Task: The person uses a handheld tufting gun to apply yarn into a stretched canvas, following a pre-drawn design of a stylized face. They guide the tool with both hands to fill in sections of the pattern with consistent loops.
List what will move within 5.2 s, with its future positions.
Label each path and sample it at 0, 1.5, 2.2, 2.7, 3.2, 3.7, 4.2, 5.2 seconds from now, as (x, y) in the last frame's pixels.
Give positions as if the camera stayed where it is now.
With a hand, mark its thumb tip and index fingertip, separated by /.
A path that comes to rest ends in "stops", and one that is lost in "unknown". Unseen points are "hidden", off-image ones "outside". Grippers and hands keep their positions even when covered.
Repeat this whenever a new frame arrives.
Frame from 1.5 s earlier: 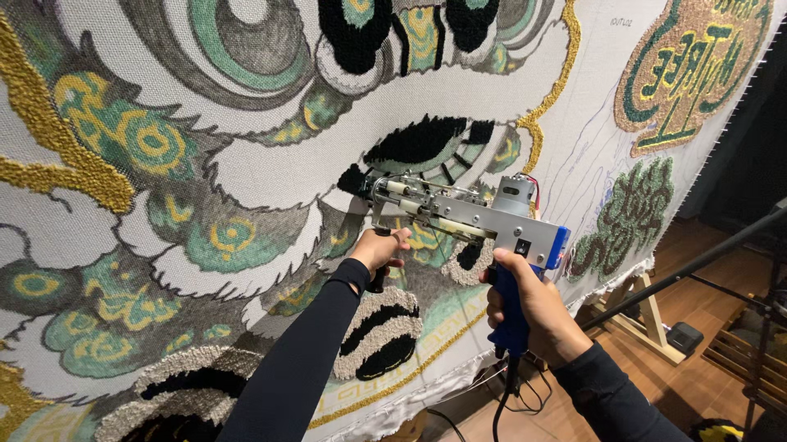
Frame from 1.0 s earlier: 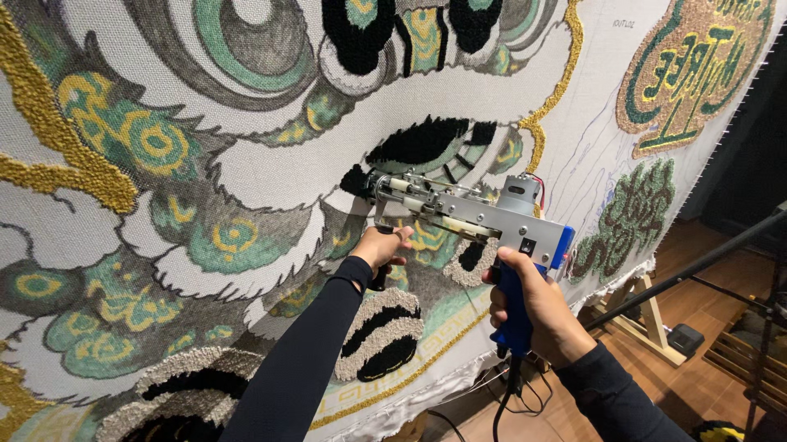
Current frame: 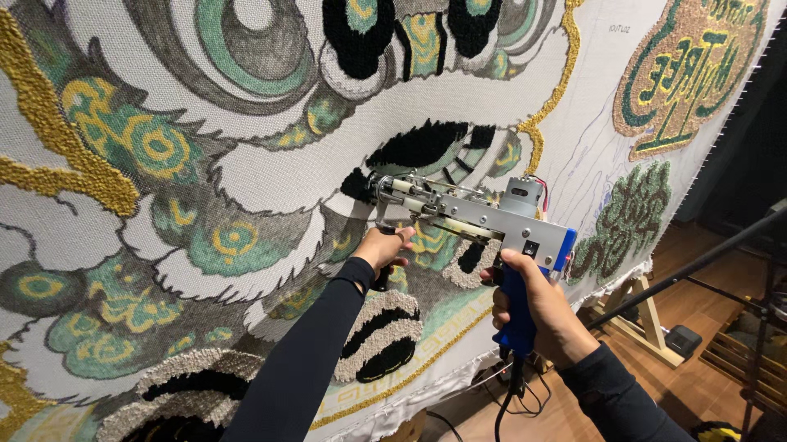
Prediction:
silver and blue tufting gun: (504, 230) (555, 244) (537, 242) (523, 238) (494, 240) (495, 236) (498, 233) (503, 231)
left hand: (411, 230)/(409, 235) (458, 269)/(462, 273) (444, 270)/(449, 272) (436, 258)/(434, 263) (413, 246)/(414, 257) (408, 240)/(409, 245) (407, 236)/(408, 241) (409, 232)/(410, 233)
right hand: (507, 254)/(485, 279) (597, 278)/(560, 304) (572, 276)/(537, 298) (549, 273)/(525, 298) (502, 279)/(495, 295) (501, 270)/(491, 293) (503, 266)/(493, 292) (509, 262)/(488, 285)

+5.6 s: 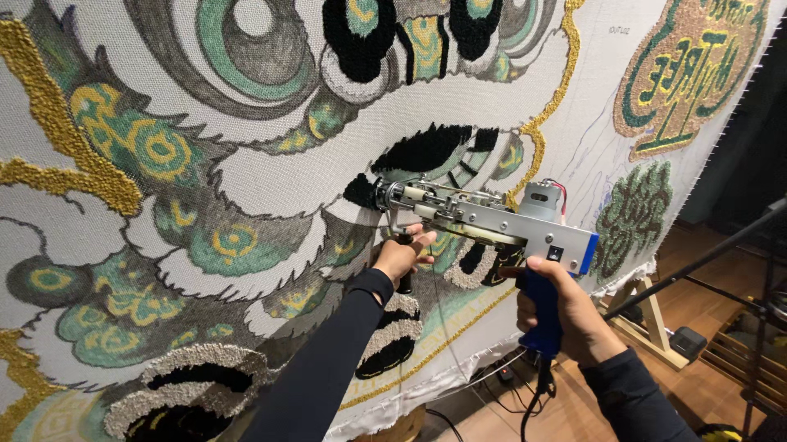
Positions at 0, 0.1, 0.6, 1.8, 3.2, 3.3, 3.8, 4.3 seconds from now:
silver and blue tufting gun: (516, 228) (527, 232) (574, 243) (534, 246) (532, 251) (532, 251) (525, 247) (507, 243)
left hand: (431, 235)/(422, 227) (438, 238)/(431, 231) (468, 250)/(473, 256) (447, 268)/(448, 276) (441, 268)/(445, 268) (443, 268)/(445, 269) (430, 267)/(439, 265) (425, 255)/(429, 256)
right hand: (534, 260)/(510, 283) (548, 264)/(522, 287) (606, 281)/(589, 311) (564, 281)/(532, 303) (561, 285)/(521, 299) (561, 286)/(520, 300) (551, 281)/(512, 294) (521, 271)/(504, 293)

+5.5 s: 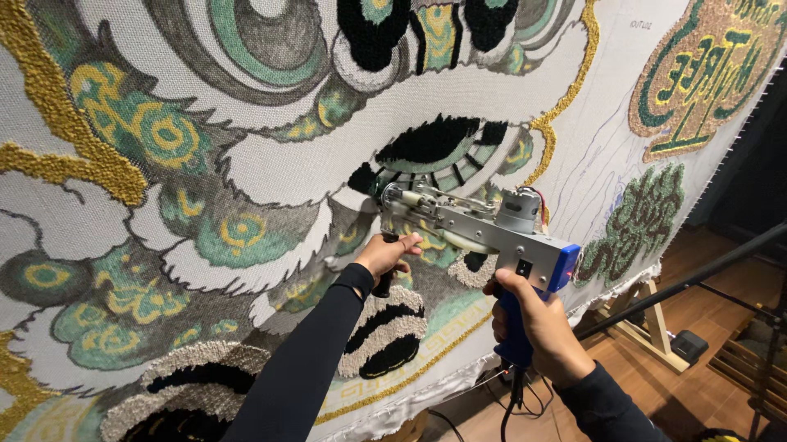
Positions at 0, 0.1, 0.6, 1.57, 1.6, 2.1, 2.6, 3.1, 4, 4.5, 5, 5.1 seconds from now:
silver and blue tufting gun: (502, 238) (502, 236) (506, 233) (510, 228) (510, 228) (519, 230) (578, 244) (582, 251) (545, 250) (526, 244) (501, 246) (502, 247)
left hand: (418, 235)/(417, 245) (418, 234)/(416, 244) (419, 232)/(418, 242) (420, 228)/(417, 239) (420, 227)/(417, 239) (434, 232)/(429, 228) (476, 247)/(477, 251) (476, 254)/(475, 264) (455, 265)/(453, 277) (440, 251)/(441, 256) (422, 239)/(423, 252) (421, 238)/(422, 250)
right hand: (502, 273)/(493, 293) (503, 272)/(491, 290) (507, 265)/(495, 288) (513, 260)/(494, 284) (513, 260)/(495, 284) (533, 265)/(524, 295) (610, 283)/(574, 299) (614, 292)/(587, 318) (576, 288)/(534, 302) (548, 278)/(527, 301) (508, 282)/(503, 292) (507, 280)/(502, 295)

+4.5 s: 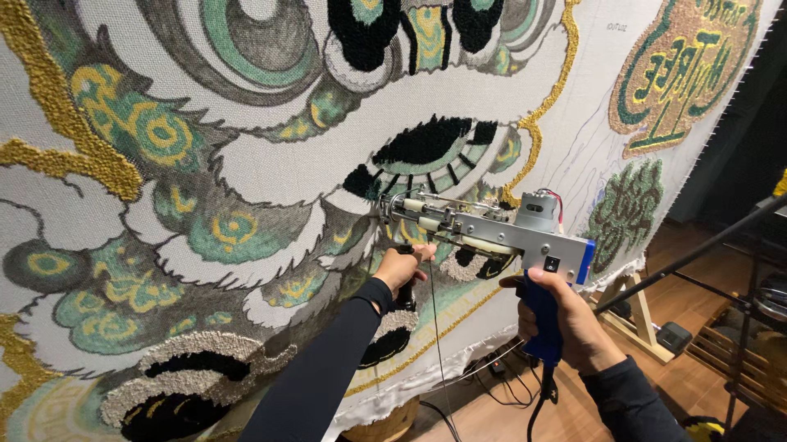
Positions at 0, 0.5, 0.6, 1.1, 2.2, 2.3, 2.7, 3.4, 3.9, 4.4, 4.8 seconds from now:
silver and blue tufting gun: (514, 238) (490, 240) (491, 241) (495, 233) (498, 219) (498, 219) (501, 221) (552, 234) (585, 244) (544, 246) (533, 243)
left hand: (432, 247)/(432, 252) (414, 235)/(415, 248) (413, 234)/(414, 246) (409, 230)/(412, 242) (410, 220)/(414, 234) (411, 220)/(414, 236) (414, 221)/(416, 238) (451, 237)/(455, 240) (476, 248)/(476, 246) (452, 260)/(455, 263) (445, 256)/(446, 263)
right hand: (535, 270)/(515, 294) (496, 274)/(491, 285) (494, 272)/(490, 287) (497, 265)/(487, 281) (501, 250)/(488, 274) (502, 250)/(489, 274) (506, 250)/(492, 275) (577, 271)/(543, 288) (617, 283)/(577, 302) (575, 284)/(534, 299) (559, 280)/(521, 295)

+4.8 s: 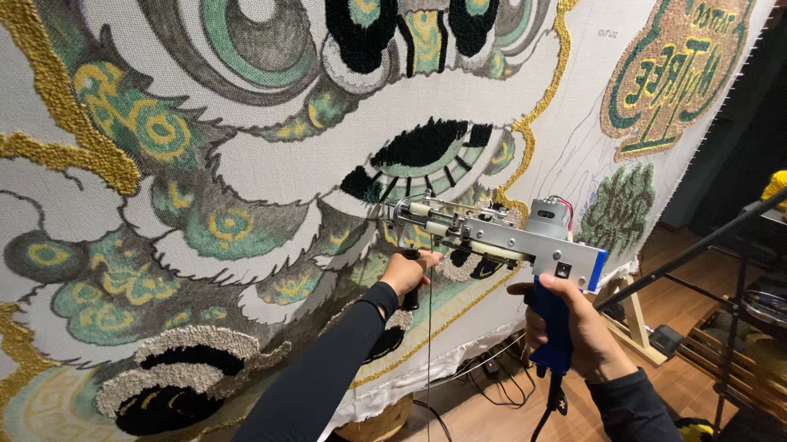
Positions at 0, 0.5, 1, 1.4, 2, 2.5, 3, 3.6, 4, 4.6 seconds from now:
silver and blue tufting gun: (524, 243) (499, 237) (478, 237) (482, 232) (485, 226) (491, 224) (490, 224) (498, 226) (529, 228) (562, 244)
left hand: (438, 255)/(439, 262) (418, 244)/(419, 252) (401, 236)/(402, 248) (401, 230)/(403, 237) (403, 225)/(403, 232) (405, 222)/(405, 229) (404, 220)/(405, 225) (415, 224)/(414, 222) (440, 230)/(443, 234) (461, 241)/(461, 246)
right hand: (548, 278)/(511, 293) (510, 268)/(484, 285) (477, 268)/(467, 288) (479, 261)/(469, 283) (485, 253)/(474, 277) (491, 251)/(474, 273) (492, 252)/(473, 275) (504, 255)/(489, 280) (554, 265)/(535, 291) (590, 282)/(553, 300)

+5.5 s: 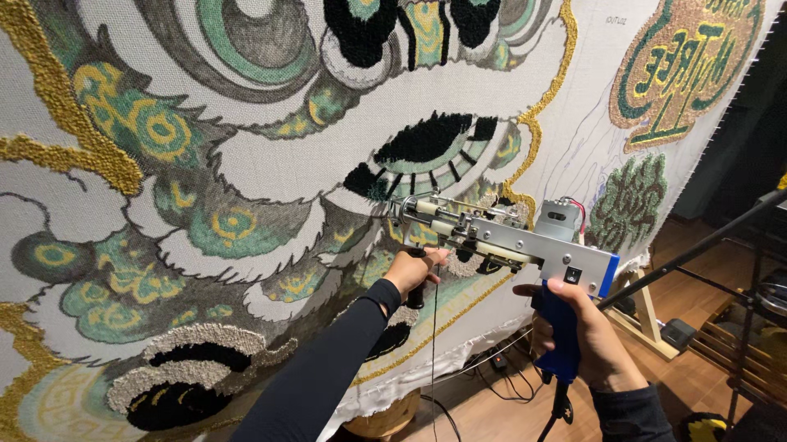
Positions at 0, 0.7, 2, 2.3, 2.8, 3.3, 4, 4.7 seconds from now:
silver and blue tufting gun: (532, 246) (527, 248) (528, 255) (521, 250) (515, 249) (500, 241) (482, 233) (486, 239)
left hand: (443, 252)/(446, 259) (439, 252)/(440, 255) (372, 199)/(367, 206) (372, 197)/(366, 205) (370, 198)/(365, 206) (390, 237)/(387, 243) (418, 241)/(415, 243) (416, 240)/(414, 250)
right hand: (557, 283)/(545, 311) (549, 284)/(531, 306) (551, 290)/(512, 297) (543, 287)/(505, 294) (536, 285)/(502, 294) (518, 276)/(491, 289) (488, 266)/(468, 276) (494, 272)/(471, 285)

